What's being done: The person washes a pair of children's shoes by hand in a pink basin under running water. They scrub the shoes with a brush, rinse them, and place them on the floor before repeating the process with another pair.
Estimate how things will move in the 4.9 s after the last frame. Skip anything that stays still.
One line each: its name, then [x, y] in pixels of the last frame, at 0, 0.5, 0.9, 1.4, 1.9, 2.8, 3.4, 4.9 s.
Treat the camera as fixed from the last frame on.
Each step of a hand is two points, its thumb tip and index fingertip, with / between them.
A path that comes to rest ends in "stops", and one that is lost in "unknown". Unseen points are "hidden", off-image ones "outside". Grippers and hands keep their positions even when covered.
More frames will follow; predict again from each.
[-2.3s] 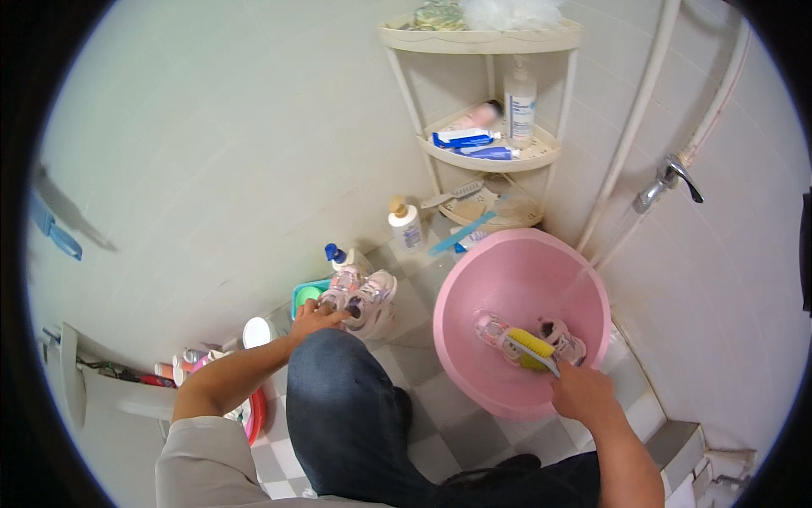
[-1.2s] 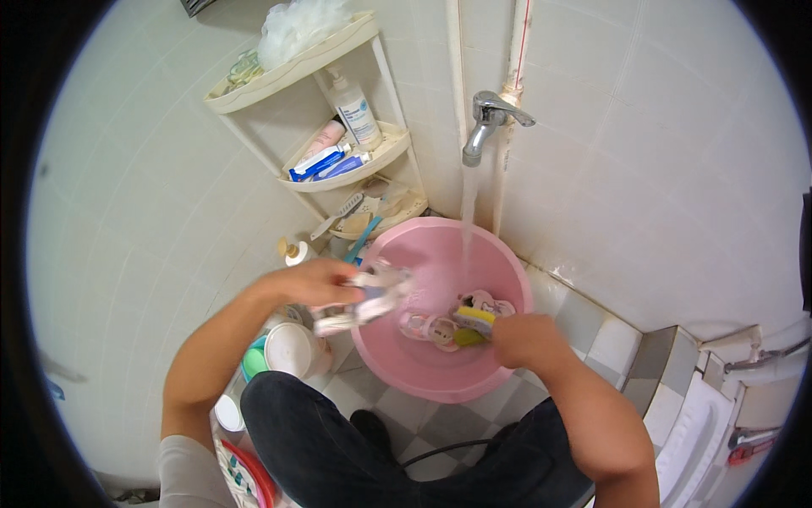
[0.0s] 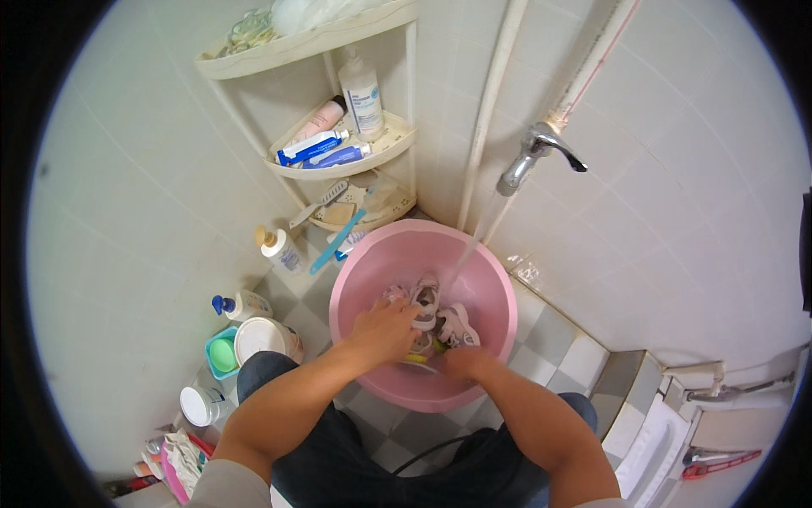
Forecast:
white child's sneaker with grey heel: [425, 302] [419, 294] [417, 305] [414, 319] stops
white child's sneaker with grey heel: [422, 340] [418, 337] [453, 319] [439, 334] [434, 321] [452, 287] [461, 281] [460, 289]
pink child's sneaker with beige sole: [457, 326] [448, 321] hidden hidden hidden [393, 333] stops
left hand: [417, 334]/[418, 309] [412, 325]/[412, 308] [436, 300]/[435, 295] [427, 323]/[433, 324] [437, 307]/[438, 304] [433, 287]/[447, 277] [449, 265]/[446, 258] [450, 269]/[447, 265]
right hand: [446, 376]/[449, 365] [458, 340]/[470, 325] [462, 328]/[471, 319] [443, 354]/[462, 332] [428, 353]/[451, 331] [462, 278]/[473, 274] [464, 277]/[489, 268] [470, 282]/[488, 278]

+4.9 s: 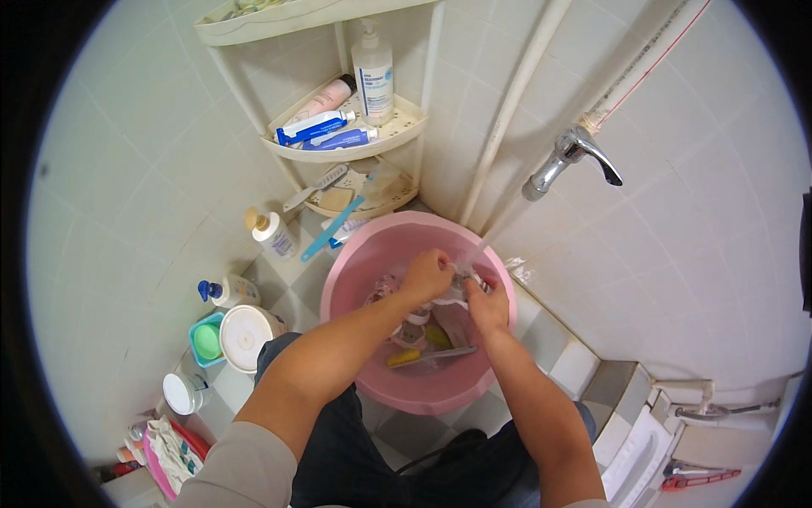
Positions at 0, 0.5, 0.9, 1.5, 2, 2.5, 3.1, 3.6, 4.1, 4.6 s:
grey scrub brush with yellow head: [429, 356] [429, 356] [418, 350] [467, 322] [462, 327] [472, 305] [456, 305] [442, 310] [438, 312] [437, 305]
white child's sneaker with grey heel: [457, 287] [457, 288] [456, 285] [453, 303] [436, 280] [449, 296] [433, 271] [425, 271] [418, 265] [414, 271]
left hand: [448, 265]/[445, 261] [442, 266]/[438, 265] [442, 267]/[438, 265] [449, 279]/[443, 278] [418, 262]/[409, 266] [434, 264]/[440, 284] [418, 250]/[419, 261] [412, 253]/[412, 259] [410, 243]/[416, 253] [408, 249]/[416, 259]
right hand: [468, 281]/[486, 277] [455, 332]/[458, 324] [445, 359]/[445, 357] [480, 317]/[482, 317] [452, 293]/[455, 304] [468, 299]/[464, 302] [468, 304]/[465, 305] [462, 308]/[460, 308] [463, 306]/[457, 304] [454, 303]/[447, 305]

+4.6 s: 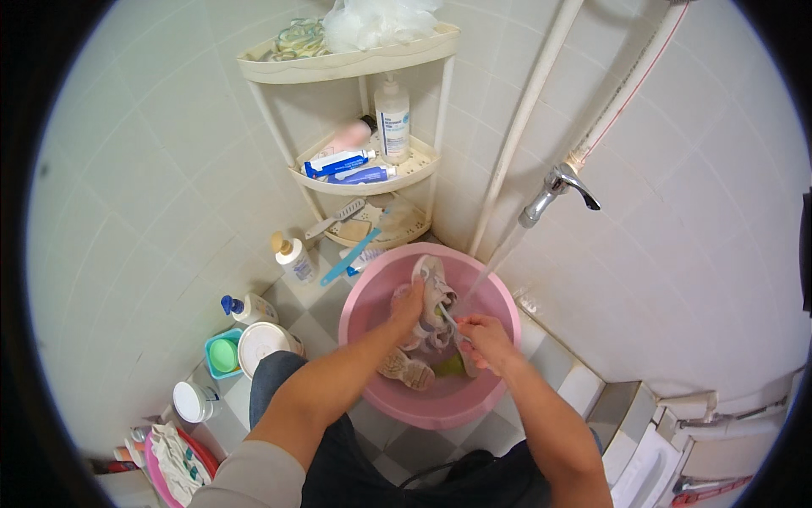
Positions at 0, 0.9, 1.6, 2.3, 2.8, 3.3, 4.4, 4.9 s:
grey scrub brush with yellow head: [452, 321] [524, 321] [506, 322] [481, 379] [428, 386] stops
white child's sneaker with grey heel: [412, 337] hidden [449, 321] [447, 322] [444, 310] [437, 310] [432, 311] [422, 321]
white child's sneaker with grey heel: [433, 292] [488, 341] [459, 356] stops
left hand: [425, 278]/[432, 288] [447, 357]/[458, 336] [437, 335]/[450, 312] [438, 323]/[429, 300] [421, 293]/[434, 302] [426, 295]/[430, 299] [427, 292]/[411, 292] [423, 297]/[423, 306]
right hand: [467, 327]/[460, 329] [531, 339]/[532, 334] [520, 343]/[520, 338] [492, 386]/[491, 381] [459, 331]/[461, 327] [445, 326]/[452, 320] [431, 325]/[436, 321] [427, 350]/[437, 349]

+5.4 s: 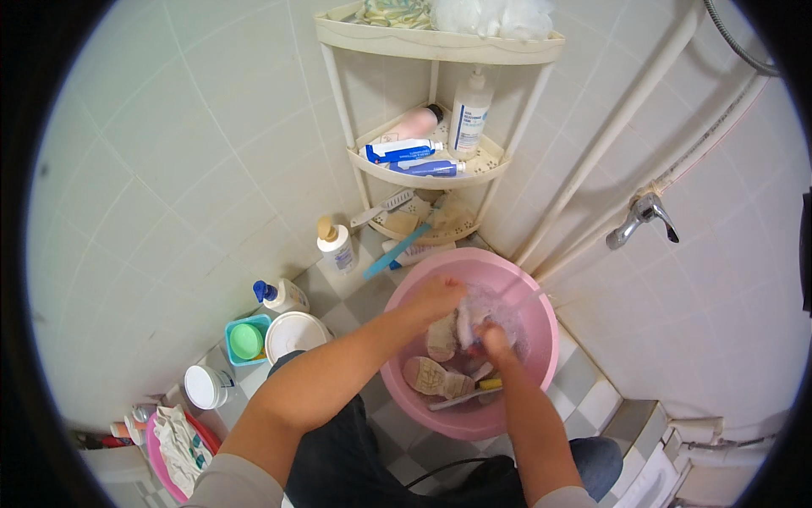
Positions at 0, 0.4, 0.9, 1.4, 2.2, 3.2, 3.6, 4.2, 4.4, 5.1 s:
grey scrub brush with yellow head: [469, 394] [469, 394] [469, 394] [469, 394] [469, 394] [486, 388] [495, 365] [504, 333] [485, 333] [504, 342]
white child's sneaker with grey heel: [471, 323] [476, 320] [466, 321] [481, 308] [477, 318] [476, 306] [466, 316] [467, 322] [458, 324] [453, 322]
left hand: [465, 289]/[464, 293] [472, 279]/[472, 283] [466, 278]/[466, 283] [471, 271]/[472, 275] [467, 272]/[467, 276] [473, 328]/[473, 296] [463, 325]/[464, 298] [465, 332]/[468, 309] [468, 330]/[469, 307] [449, 343]/[461, 305]
right hand: [484, 325]/[480, 324] [491, 318]/[480, 329] [465, 343]/[467, 341] [500, 306]/[493, 315] [464, 341]/[471, 343] [462, 382]/[475, 390] [465, 383]/[482, 387] [476, 351]/[496, 328] [464, 360]/[482, 332] [482, 368]/[491, 350]

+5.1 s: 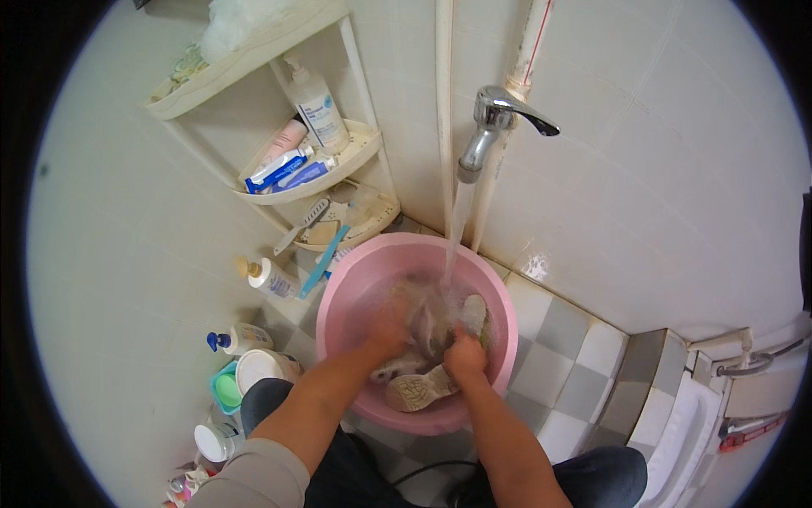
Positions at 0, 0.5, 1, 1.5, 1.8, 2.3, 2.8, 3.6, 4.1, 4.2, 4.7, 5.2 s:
grey scrub brush with yellow head: [452, 320] [465, 319] [465, 343] [465, 343] [465, 343] [465, 343] [465, 343] [465, 343] [465, 343] [465, 343] [447, 335] [428, 302]
white child's sneaker with grey heel: [412, 311] [394, 264] [391, 297] [390, 298] [367, 265] [237, 311] [252, 371] [241, 371] stops
white child's sneaker with grey heel: [441, 328] [441, 328] [417, 330] [425, 322] [373, 325] [335, 332] [368, 342] [416, 307] [433, 308] [441, 299] [408, 303] [437, 285]
left hand: [413, 334]/[411, 291] [367, 301]/[401, 265] [378, 327]/[390, 290] [385, 325]/[391, 290] [343, 300]/[366, 268] [235, 341]/[224, 308] [242, 386]/[244, 375] [394, 299]/[400, 302] [398, 295]/[396, 293] [403, 290]/[402, 290] [404, 313]/[401, 308] [405, 283]/[417, 283]
right hand: [454, 350]/[460, 328] [461, 337]/[476, 317] [429, 334]/[440, 315] [424, 338]/[441, 317] [409, 325]/[417, 295] [401, 307]/[414, 281] [438, 304]/[413, 315] [404, 309]/[430, 288] [406, 316]/[431, 290] [411, 315]/[438, 289] [426, 338]/[435, 336] [419, 318]/[430, 293]

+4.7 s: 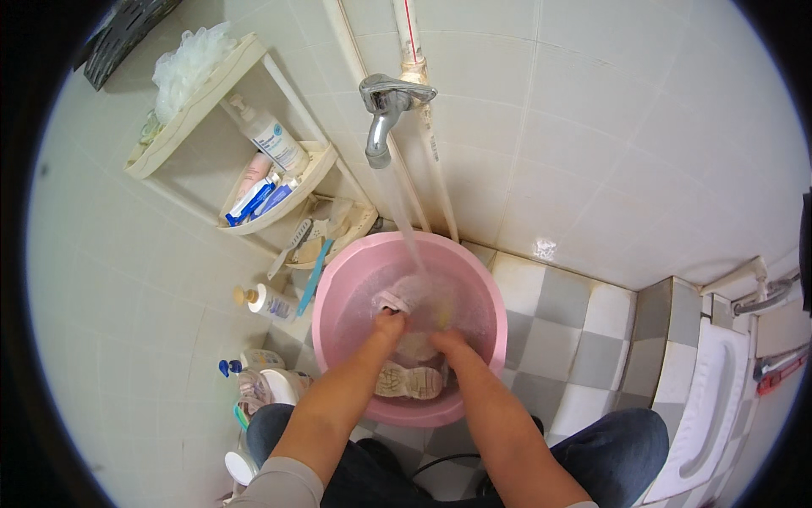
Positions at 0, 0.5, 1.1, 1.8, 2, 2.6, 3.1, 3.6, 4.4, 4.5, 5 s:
grey scrub brush with yellow head: [444, 325] [402, 292] [418, 313] [422, 296] [421, 298] [438, 297] [460, 330] [427, 330] [412, 316] [418, 310] [408, 325]
white child's sneaker with grey heel: [398, 300] [417, 271] [406, 311] [413, 297] [413, 292] [422, 301] [409, 297] [412, 288] stops
left hand: [408, 314]/[406, 309] [399, 283]/[411, 282] [418, 306]/[422, 314] [420, 307]/[420, 305] [425, 308]/[420, 306] [410, 315]/[416, 314] [419, 316]/[428, 314] [398, 284]/[412, 285] [393, 273]/[408, 277] [393, 274]/[408, 277] [397, 277]/[398, 271]
right hand: [432, 334]/[442, 331] [413, 313]/[422, 288] [432, 321]/[434, 305] [431, 305]/[432, 290] [436, 305]/[437, 290] [458, 324]/[467, 297] [437, 319]/[438, 315] [434, 312]/[427, 306] [441, 318]/[450, 338] [442, 312]/[455, 326] [435, 324]/[450, 340]

